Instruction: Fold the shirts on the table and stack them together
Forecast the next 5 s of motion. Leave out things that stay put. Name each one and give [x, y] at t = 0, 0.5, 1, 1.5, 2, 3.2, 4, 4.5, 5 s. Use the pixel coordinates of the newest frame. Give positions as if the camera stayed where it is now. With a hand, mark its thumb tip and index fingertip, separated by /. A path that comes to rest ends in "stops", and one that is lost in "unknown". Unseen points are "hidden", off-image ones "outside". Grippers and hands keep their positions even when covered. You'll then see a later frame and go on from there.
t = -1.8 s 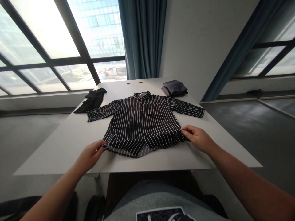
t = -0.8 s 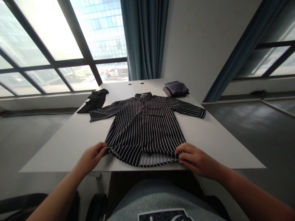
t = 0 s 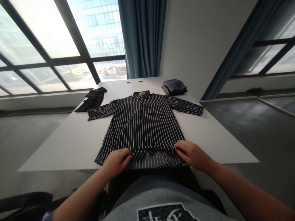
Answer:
left hand: [130, 157]/[129, 160] [157, 159]/[155, 157] [151, 160]/[151, 160] [148, 168]/[149, 166] [117, 151]/[117, 141] [126, 106]/[124, 103] unknown
right hand: [176, 150]/[173, 151] [175, 153]/[173, 151] [196, 153]/[192, 151] [200, 159]/[195, 158] [176, 155]/[170, 144] [158, 101]/[160, 99] [160, 100]/[163, 98] stops

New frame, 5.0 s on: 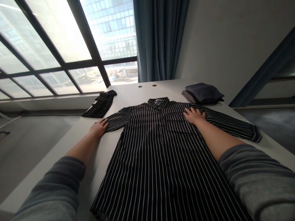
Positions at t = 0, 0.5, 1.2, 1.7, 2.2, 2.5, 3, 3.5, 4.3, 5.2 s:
black shirt with white stripes: [162, 139] [162, 141] [164, 143] [165, 151] [159, 156] [157, 157] [161, 156] [163, 153] stops
left hand: [108, 122]/[107, 119] [103, 121]/[100, 119] [122, 177]/[125, 161] [99, 209]/[105, 194] [89, 212]/[94, 210] outside [93, 210]/[100, 201] [92, 213]/[94, 208] outside outside
right hand: [184, 112]/[186, 108] [186, 110]/[187, 107] [190, 153]/[185, 141] [155, 142]/[151, 136] [125, 128]/[123, 125] [125, 130]/[124, 124] [133, 144]/[128, 136] outside outside outside

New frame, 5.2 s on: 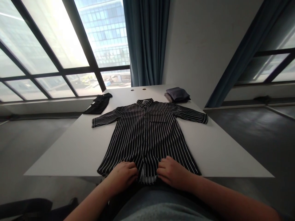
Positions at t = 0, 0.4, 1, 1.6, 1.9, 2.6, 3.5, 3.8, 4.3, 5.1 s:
left hand: [136, 177]/[136, 177] [136, 178]/[138, 177] [138, 172]/[141, 168] [137, 170]/[139, 162] [136, 171]/[139, 163] [135, 160]/[136, 148] [128, 112]/[125, 110] [128, 112]/[124, 110] [109, 116]/[107, 114] [98, 120]/[94, 119]
right hand: [159, 177]/[162, 176] [157, 179]/[160, 179] [152, 183]/[153, 177] [149, 175]/[150, 176] [150, 187]/[147, 183] [150, 172]/[143, 154] [158, 115]/[159, 111] [158, 115]/[158, 111] [182, 111]/[184, 109] [193, 114]/[195, 111]

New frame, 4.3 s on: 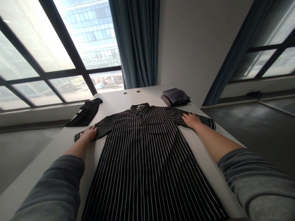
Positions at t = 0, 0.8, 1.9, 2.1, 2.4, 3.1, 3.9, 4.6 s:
left hand: [98, 127]/[95, 125] [83, 134]/[79, 133] [76, 139]/[72, 138] [79, 141]/[75, 138] [79, 140]/[75, 138] [109, 118]/[109, 117] [131, 107]/[131, 107] [140, 110]/[140, 107]
right hand: [182, 116]/[183, 113] [195, 118]/[196, 114] [206, 121]/[204, 121] [198, 126]/[195, 125] [197, 127]/[193, 125] [166, 110]/[165, 110] [148, 104]/[147, 103] [143, 108]/[146, 106]

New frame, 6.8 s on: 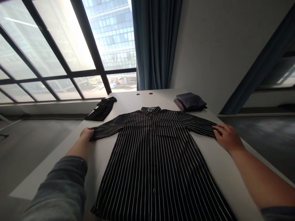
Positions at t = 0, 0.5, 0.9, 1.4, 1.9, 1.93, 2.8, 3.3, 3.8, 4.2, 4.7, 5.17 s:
right hand: [215, 129]/[209, 126] [209, 130]/[204, 129] [181, 128]/[178, 125] [143, 118]/[142, 117] [133, 114]/[134, 114] [133, 114]/[134, 115] [135, 121]/[133, 121] [137, 120]/[135, 119] [133, 134]/[133, 126] [135, 135]/[135, 128] [125, 121]/[127, 116] [126, 120]/[128, 115]

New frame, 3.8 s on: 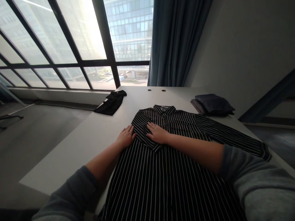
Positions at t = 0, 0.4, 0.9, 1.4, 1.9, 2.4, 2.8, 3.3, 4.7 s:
left hand: [136, 134]/[134, 126] [135, 134]/[132, 127] [137, 136]/[135, 128] [137, 135]/[135, 127] [142, 136]/[140, 128] [173, 151]/[172, 141] [183, 152]/[182, 144] [205, 143]/[201, 137] [174, 123]/[173, 131]
right hand: [146, 134]/[145, 125] [148, 136]/[148, 127] [136, 118]/[138, 113] [138, 117]/[140, 111] [206, 124]/[205, 123] [248, 137]/[249, 139] [257, 141]/[255, 140] [254, 141]/[256, 142] [180, 129]/[179, 127]

